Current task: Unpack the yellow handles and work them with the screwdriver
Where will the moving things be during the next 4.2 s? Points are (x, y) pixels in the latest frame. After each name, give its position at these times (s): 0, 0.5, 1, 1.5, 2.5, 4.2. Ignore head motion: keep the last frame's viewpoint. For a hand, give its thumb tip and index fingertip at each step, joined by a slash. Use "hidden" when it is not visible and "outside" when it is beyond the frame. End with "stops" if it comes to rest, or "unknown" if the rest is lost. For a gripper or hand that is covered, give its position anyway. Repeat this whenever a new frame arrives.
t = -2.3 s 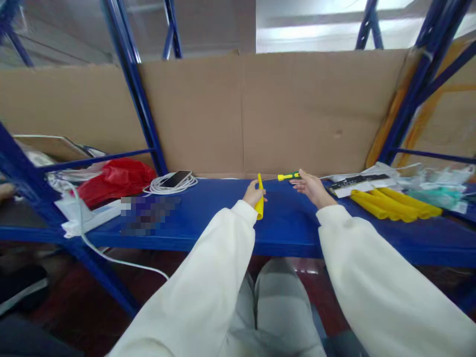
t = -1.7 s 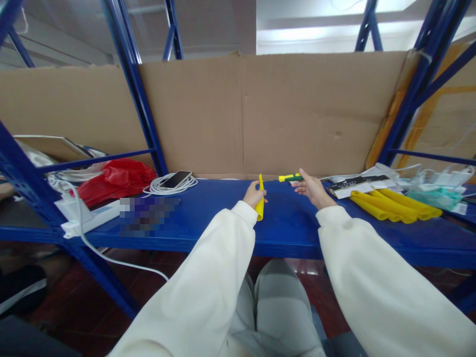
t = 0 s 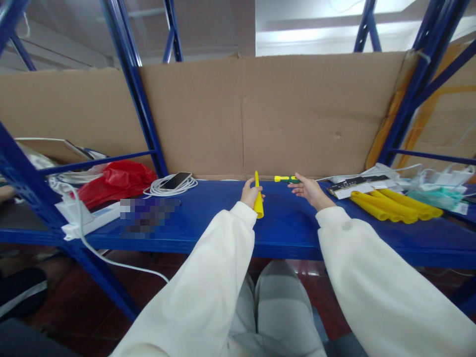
green and yellow screwdriver: (283, 178) (296, 178) (297, 185) (302, 189) (311, 195) (307, 197)
left hand: (261, 188)/(256, 178) (253, 187)/(245, 176) (263, 194)/(253, 181) (262, 197)/(256, 184) (270, 200)/(272, 197) (268, 206)/(276, 202)
right hand: (294, 174)/(292, 179) (306, 172)/(304, 175) (306, 175)/(305, 178) (310, 180)/(309, 183) (322, 191)/(319, 194) (307, 186)/(309, 184)

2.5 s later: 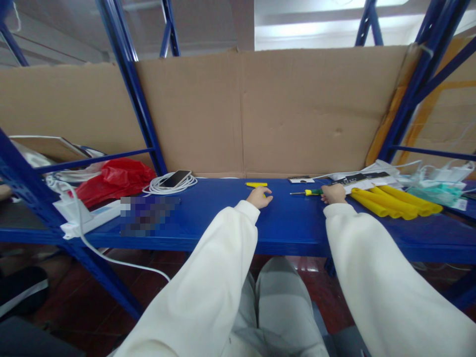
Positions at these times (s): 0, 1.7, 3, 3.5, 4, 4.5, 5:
yellow-handled scraper: (257, 187) (259, 190) (261, 194) (257, 194) (257, 183) (246, 180) (256, 175)
black and white card sleeve: (300, 179) (297, 185) (283, 179) (284, 179) (278, 174) (271, 180) (269, 182)
left hand: (270, 197)/(272, 194) (268, 204)/(276, 199) (266, 192)/(255, 188) (267, 193)/(258, 189) (261, 185)/(260, 190) (247, 175)/(250, 175) (266, 173)/(267, 173)
right hand: (322, 188)/(319, 191) (307, 183)/(309, 181) (289, 186)/(288, 184) (288, 186)/(289, 189) (284, 180)/(288, 182) (285, 187)/(284, 185) (280, 189)/(279, 189)

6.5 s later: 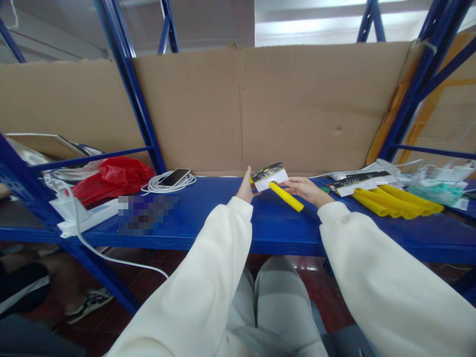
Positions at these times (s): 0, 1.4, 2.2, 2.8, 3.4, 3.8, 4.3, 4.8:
yellow-handled scraper: (282, 193) (289, 198) (291, 203) (283, 207) (283, 208) stops
black and white card sleeve: (270, 177) (272, 178) (276, 181) stops
left hand: (250, 163)/(262, 174) (262, 187)/(258, 179) (265, 188)/(261, 179) (263, 187)/(262, 181) (265, 183)/(261, 180) (270, 186)/(269, 186) (268, 186)/(268, 186) (266, 184)/(269, 185)

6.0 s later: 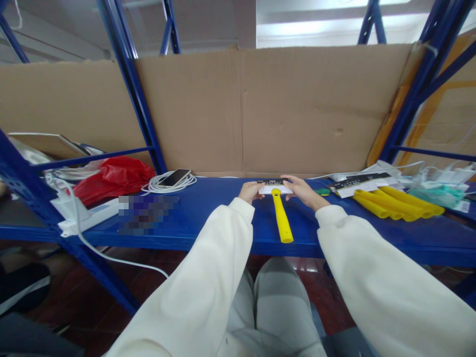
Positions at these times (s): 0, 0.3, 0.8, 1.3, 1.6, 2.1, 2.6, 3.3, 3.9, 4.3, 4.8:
yellow-handled scraper: (280, 212) (282, 206) (284, 206) (284, 200) (286, 200) (333, 181) (358, 186) (393, 194) stops
green and yellow screwdriver: (321, 191) (321, 191) (321, 191) (321, 191) (321, 191) (321, 191) (321, 191) (321, 191) (310, 193) (312, 190) (319, 188)
black and white card sleeve: (274, 186) (270, 183) (265, 186) (264, 182) (265, 182) (313, 158) hidden hidden (366, 178) stops
left hand: (264, 183)/(264, 186) (261, 184)/(262, 183) (261, 184)/(260, 183) (259, 184)/(258, 181) (259, 183)/(257, 181) (261, 182)/(261, 182) (261, 185)/(261, 183) (263, 187)/(265, 186) (266, 195)/(271, 195) stops
right hand: (281, 182)/(278, 176) (280, 180)/(280, 175) (269, 197)/(267, 183) (275, 197)/(262, 188) (276, 198)/(262, 192) (321, 177)/(309, 171) unknown

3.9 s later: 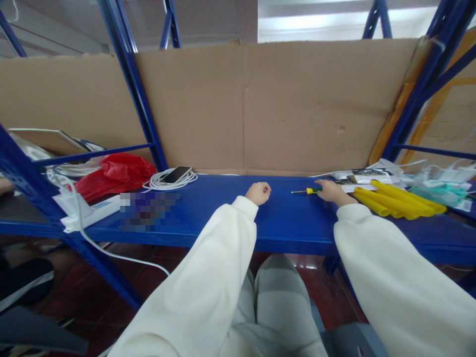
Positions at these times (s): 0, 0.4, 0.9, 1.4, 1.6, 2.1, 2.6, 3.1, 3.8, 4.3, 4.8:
green and yellow screwdriver: (312, 190) (314, 188) (321, 185) (323, 183) (323, 182) (321, 185) (320, 184) (320, 185) stops
left hand: (267, 193)/(272, 193) (267, 192)/(272, 193) (267, 192)/(272, 194) (224, 184)/(215, 173) (207, 186)/(195, 179) (217, 183)/(208, 175) (239, 178)/(241, 175) (242, 182)/(247, 180) stops
right hand: (320, 190)/(313, 182) (320, 189)/(320, 184) (317, 187)/(323, 184) (319, 183)/(320, 181) (320, 182)/(319, 181) (323, 181)/(321, 179) (322, 183)/(319, 182) (322, 184)/(319, 184) (323, 184)/(319, 185) (353, 181)/(360, 179) (357, 186)/(360, 182)

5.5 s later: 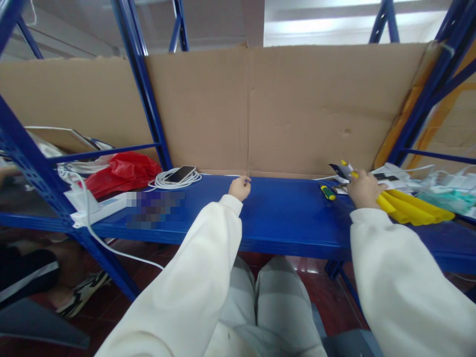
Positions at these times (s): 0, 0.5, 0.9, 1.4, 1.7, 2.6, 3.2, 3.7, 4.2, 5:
yellow-handled scraper: (378, 196) (327, 180) (301, 190) (301, 191) (300, 191) (288, 199) (274, 198) (252, 182) stops
black and white card sleeve: (343, 172) (289, 166) (271, 179) (272, 179) (271, 179) (269, 182) (266, 179) (268, 183) stops
left hand: (246, 184)/(252, 182) (266, 173)/(265, 168) (268, 177)/(270, 183) (277, 181)/(277, 181) (282, 184)/(282, 184) (277, 186)/(278, 186) (264, 178)/(263, 176) (246, 172)/(249, 174) (245, 175)/(248, 176) (246, 179)/(247, 172)
right hand: (352, 177)/(351, 173) (302, 171)/(297, 168) (281, 182)/(276, 178) (282, 182)/(278, 178) (282, 184)/(277, 179) (275, 187)/(270, 186) (275, 184)/(278, 186) (277, 178)/(285, 183) (278, 173)/(287, 182) (279, 172)/(286, 183)

